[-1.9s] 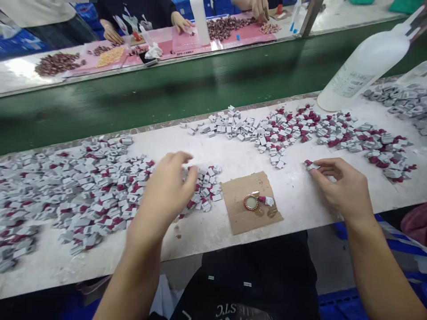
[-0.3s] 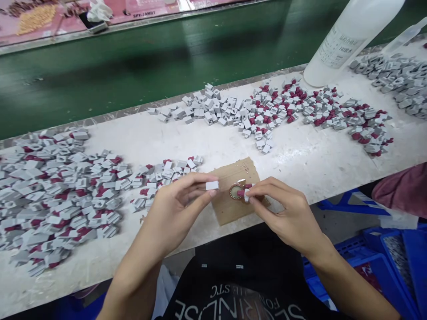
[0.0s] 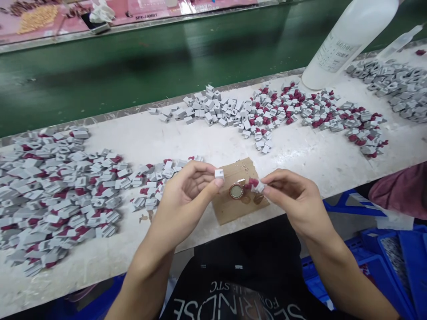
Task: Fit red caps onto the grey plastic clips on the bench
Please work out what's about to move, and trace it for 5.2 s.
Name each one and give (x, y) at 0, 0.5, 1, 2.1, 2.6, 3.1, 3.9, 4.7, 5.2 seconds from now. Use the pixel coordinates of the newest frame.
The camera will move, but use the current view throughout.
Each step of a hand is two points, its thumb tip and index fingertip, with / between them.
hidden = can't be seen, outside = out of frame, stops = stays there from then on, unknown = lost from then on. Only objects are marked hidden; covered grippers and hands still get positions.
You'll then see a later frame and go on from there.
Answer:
grey clip with red cap: (256, 185) (269, 175) (261, 186) (162, 166) hidden hidden hidden hidden hidden
grey plastic clip: (219, 174) (250, 174) (251, 182) (159, 165) hidden hidden hidden hidden hidden
grey clip with red cap: hidden hidden hidden hidden (362, 151) (322, 165) (294, 173) (247, 195) (245, 193)
grey plastic clip: hidden hidden hidden hidden hidden (193, 125) (220, 150) (213, 174) (217, 176)
left hand: (227, 179)/(219, 176) (262, 179)/(255, 171) (265, 190)/(261, 181) (162, 164)/(162, 166) (195, 132)/(187, 112) (192, 129)/(192, 127) (222, 153)/(217, 149) (219, 177)/(218, 167) (223, 181)/(220, 173)
right hand: (259, 186)/(260, 185) (273, 178)/(272, 173) (261, 189)/(263, 185) (330, 146)/(332, 135) (353, 153)/(358, 146) (316, 165)/(318, 164) (291, 176)/(285, 173) (253, 198)/(246, 194) (249, 195)/(243, 191)

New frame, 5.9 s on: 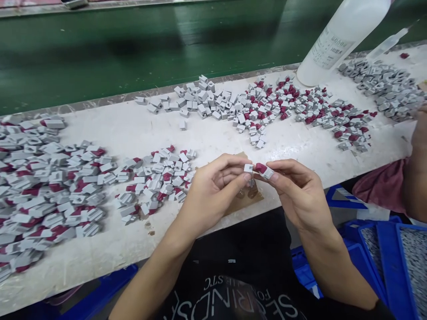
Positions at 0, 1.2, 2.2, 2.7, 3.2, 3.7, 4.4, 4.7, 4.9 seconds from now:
grey clip with red cap: hidden (326, 150) (282, 169) (265, 167) (262, 165) (258, 174) (245, 181) (261, 168) (261, 170)
grey plastic clip: hidden hidden (250, 151) (250, 161) (246, 160) (216, 152) (219, 164) (243, 168) (246, 167)
right hand: (266, 172)/(265, 168) (323, 153)/(323, 151) (287, 169)/(285, 167) (265, 181)/(266, 177) (266, 168)/(268, 164) (264, 177)/(260, 172) (251, 183)/(246, 180) (264, 171)/(266, 165) (264, 173)/(265, 167)

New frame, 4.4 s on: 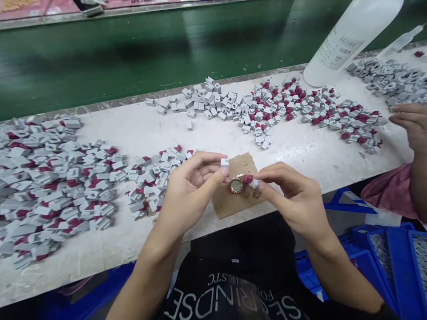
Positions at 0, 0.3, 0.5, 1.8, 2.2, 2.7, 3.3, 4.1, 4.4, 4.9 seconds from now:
grey clip with red cap: (251, 180) (267, 168) (267, 169) hidden hidden hidden hidden hidden hidden hidden
grey plastic clip: (225, 163) (249, 167) (251, 167) hidden hidden hidden hidden hidden hidden hidden
grey clip with red cap: hidden hidden hidden (287, 129) (291, 140) (275, 166) (244, 187) (273, 164) (271, 167) (247, 175)
grey plastic clip: (189, 125) (189, 125) (189, 125) (189, 125) (192, 129) (217, 172) (213, 167) (257, 162) (258, 162) (239, 173)
left hand: (233, 168)/(228, 162) (259, 173)/(253, 166) (260, 173)/(256, 166) (178, 127)/(171, 127) (195, 134)/(193, 131) (230, 176)/(219, 174) (221, 172)/(222, 168) (269, 169)/(260, 161) (269, 168)/(261, 160) (250, 178)/(250, 172)
right hand: (256, 183)/(251, 179) (270, 171)/(272, 165) (270, 173)/(271, 167) (289, 128)/(286, 125) (289, 146)/(292, 144) (281, 170)/(278, 168) (250, 191)/(241, 191) (278, 167)/(279, 163) (275, 170)/(277, 166) (252, 179)/(250, 173)

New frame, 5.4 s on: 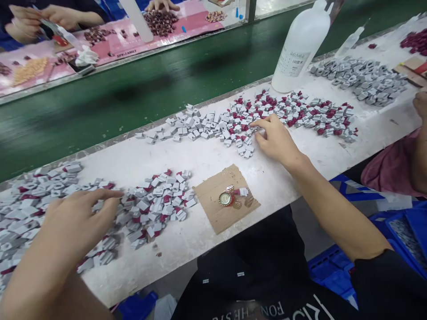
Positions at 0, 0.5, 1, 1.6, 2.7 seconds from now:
grey clip with red cap: (259, 130) (264, 158) (267, 174) (262, 177) (236, 190)
grey plastic clip: hidden hidden (190, 142) hidden (207, 184)
left hand: (113, 194)/(126, 202) (185, 152)/(188, 141) (190, 149)/(195, 144) (199, 164)/(194, 160) (214, 187)/(209, 179)
right hand: (256, 133)/(249, 127) (266, 160)/(262, 160) (267, 179)/(264, 178) (266, 181)/(262, 179) (240, 192)/(236, 188)

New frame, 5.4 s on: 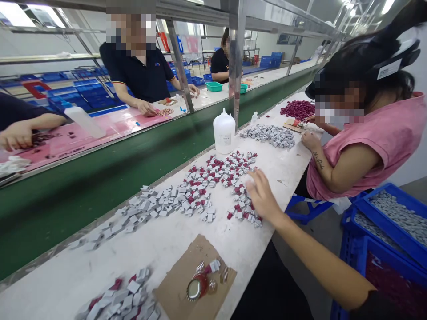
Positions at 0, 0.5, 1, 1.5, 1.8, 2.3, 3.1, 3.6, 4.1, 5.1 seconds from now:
grey clip with red cap: hidden hidden hidden hidden (261, 205) (235, 245) (232, 249) (206, 287) (204, 291) (209, 291)
grey plastic clip: hidden hidden hidden hidden hidden hidden outside outside (172, 314) (200, 296)
right hand: (246, 180)/(244, 170) (240, 160)/(239, 157) (258, 176)/(251, 173) (250, 213)/(251, 205) (255, 208)/(257, 202) (235, 251)/(236, 241) (238, 250)/(230, 248) (218, 283)/(208, 293) (213, 285)/(205, 295) (213, 286)/(210, 285)

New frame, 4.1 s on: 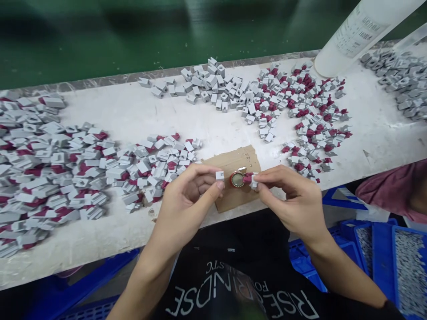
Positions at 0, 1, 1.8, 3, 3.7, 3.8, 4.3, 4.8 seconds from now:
grey clip with red cap: (251, 180) (260, 183) (148, 125) hidden hidden hidden hidden hidden
grey plastic clip: (220, 176) (249, 181) (138, 124) hidden hidden hidden hidden hidden
grey clip with red cap: hidden hidden (294, 154) (270, 159) (268, 165) (267, 165) (264, 175) (247, 182)
grey plastic clip: hidden hidden hidden hidden (219, 134) (218, 133) (221, 147) (216, 168)
left hand: (225, 181)/(222, 175) (258, 187)/(260, 178) (145, 123)/(145, 124) (215, 106)/(224, 113) (215, 135)/(220, 139) (215, 134)/(220, 138) (227, 153)/(222, 145) (226, 175)/(213, 168)
right hand: (259, 182)/(254, 183) (264, 183)/(263, 180) (295, 156)/(291, 149) (279, 160)/(268, 156) (272, 172)/(270, 175) (273, 170)/(270, 176) (272, 180)/(268, 178) (256, 186)/(248, 187)

